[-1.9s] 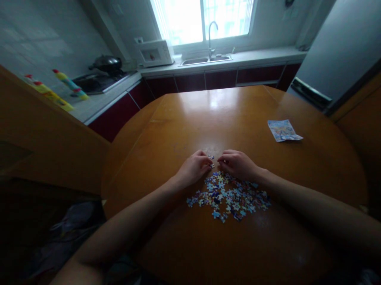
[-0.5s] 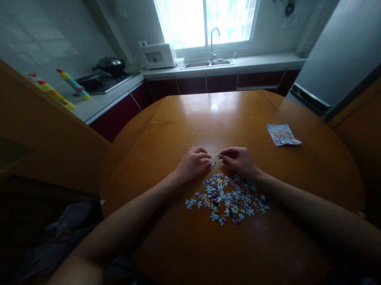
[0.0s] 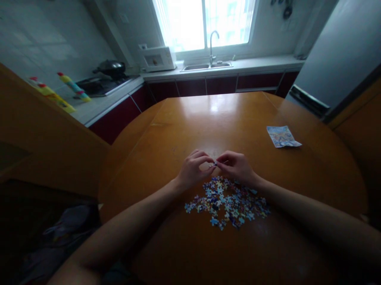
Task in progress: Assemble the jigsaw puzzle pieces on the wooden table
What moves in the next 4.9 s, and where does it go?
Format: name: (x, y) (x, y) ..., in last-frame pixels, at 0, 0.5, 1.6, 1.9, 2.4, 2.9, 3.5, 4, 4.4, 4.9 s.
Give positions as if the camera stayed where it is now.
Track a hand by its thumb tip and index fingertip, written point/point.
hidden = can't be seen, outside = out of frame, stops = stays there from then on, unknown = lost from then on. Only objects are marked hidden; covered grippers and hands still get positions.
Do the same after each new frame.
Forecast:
right hand: (216, 164)/(217, 164) (221, 162)/(220, 164) (219, 169)/(218, 172) (219, 169)/(218, 172) (219, 169)/(218, 173) (221, 165)/(220, 166) (219, 168)/(219, 170) (220, 165)/(220, 169) (220, 163)/(220, 167) (221, 160)/(222, 165)

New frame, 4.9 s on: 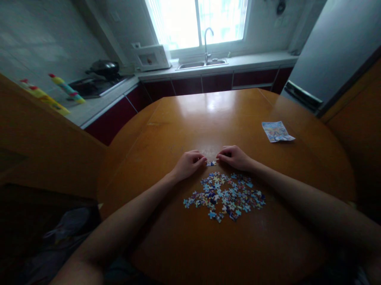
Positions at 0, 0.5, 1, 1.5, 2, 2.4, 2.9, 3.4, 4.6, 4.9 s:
dark blue patterned jigsaw piece: hidden hidden hidden hidden (208, 161) (211, 163) (212, 162) (213, 162) (216, 164) (216, 163)
left hand: (206, 159)/(206, 163) (212, 200)/(214, 206) (210, 196)/(213, 200) (213, 198)/(212, 200) (207, 162)/(205, 163) (212, 164)/(210, 163) (212, 164)/(211, 162) (213, 164)/(211, 163) (213, 167)/(215, 168) (213, 166)/(215, 168)
right hand: (218, 157)/(218, 162) (218, 157)/(218, 161) (218, 157)/(218, 161) (218, 156)/(216, 159) (218, 159)/(215, 161) (214, 167)/(212, 168) (215, 164)/(216, 165) (215, 165)/(215, 166) (220, 165)/(218, 168) (220, 165)/(218, 168)

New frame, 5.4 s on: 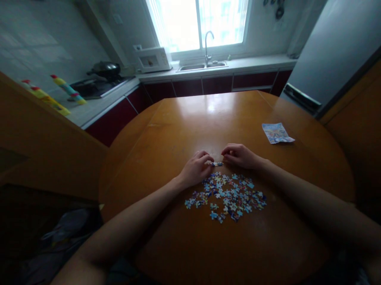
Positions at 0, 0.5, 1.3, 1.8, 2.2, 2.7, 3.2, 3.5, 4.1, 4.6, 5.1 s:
left hand: (212, 166)/(215, 164) (216, 169)/(222, 166) (215, 167)/(215, 168) (227, 200)/(227, 198) (229, 215)/(231, 208) (227, 211)/(229, 212) (227, 209)/(231, 206) (226, 209)/(230, 207) (214, 164)/(210, 164) (216, 164)/(212, 163) (215, 163)/(213, 158)
right hand: (225, 158)/(223, 158) (226, 149)/(227, 156) (227, 148)/(227, 157) (227, 148)/(228, 156) (227, 148)/(227, 156) (226, 148)/(228, 156) (226, 148)/(227, 156) (226, 148)/(227, 156) (225, 154)/(225, 155) (219, 168)/(219, 170) (219, 165)/(219, 167)

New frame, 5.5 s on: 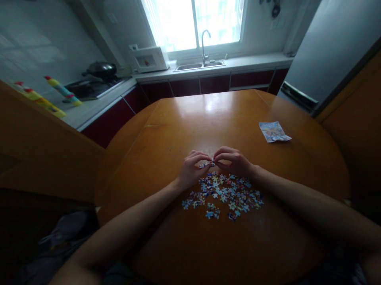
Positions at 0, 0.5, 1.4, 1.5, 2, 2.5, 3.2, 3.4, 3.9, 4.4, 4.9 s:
left hand: (213, 164)/(212, 161) (212, 165)/(212, 164) (211, 167)/(214, 169) (212, 168)/(216, 170) (213, 169)/(216, 171) (211, 167)/(214, 168) (201, 165)/(201, 163) (200, 168)/(200, 165) (201, 168)/(201, 166) (203, 163)/(201, 161) (237, 221)/(233, 217)
right hand: (216, 164)/(215, 165) (215, 165)/(215, 166) (221, 162)/(221, 164) (220, 163)/(220, 165) (218, 166)/(217, 168) (218, 165)/(218, 168) (221, 157)/(221, 159) (220, 163)/(219, 163) (219, 167)/(220, 166) (221, 154)/(227, 159) (221, 153)/(226, 159)

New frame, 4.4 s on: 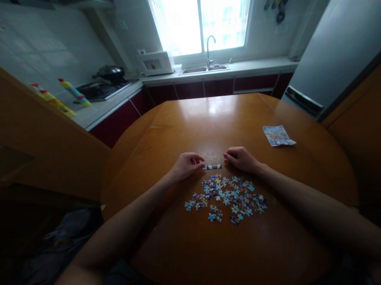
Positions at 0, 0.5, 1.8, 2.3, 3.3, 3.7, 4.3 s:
purple and blue jigsaw piece: (235, 220) hidden (213, 164) (216, 166) (222, 165) stops
left hand: (206, 165)/(204, 163) (239, 224)/(236, 220) (212, 164)/(210, 165) (215, 169)/(213, 165) (214, 172)/(220, 169) stops
right hand: (224, 156)/(230, 162) (224, 155)/(229, 162) (218, 167)/(217, 164) (218, 168)/(218, 169) (227, 167)/(225, 169) stops

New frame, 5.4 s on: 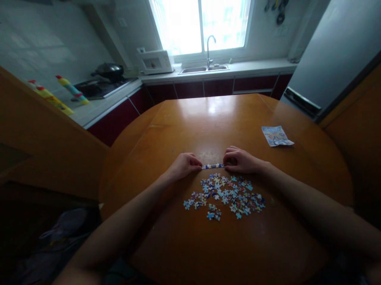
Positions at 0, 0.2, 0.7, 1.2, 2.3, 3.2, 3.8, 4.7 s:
left hand: (202, 168)/(202, 167) (204, 168)/(203, 167) (195, 153)/(197, 153) stops
right hand: (227, 168)/(226, 166) (226, 167)/(227, 166) (232, 148)/(229, 147) stops

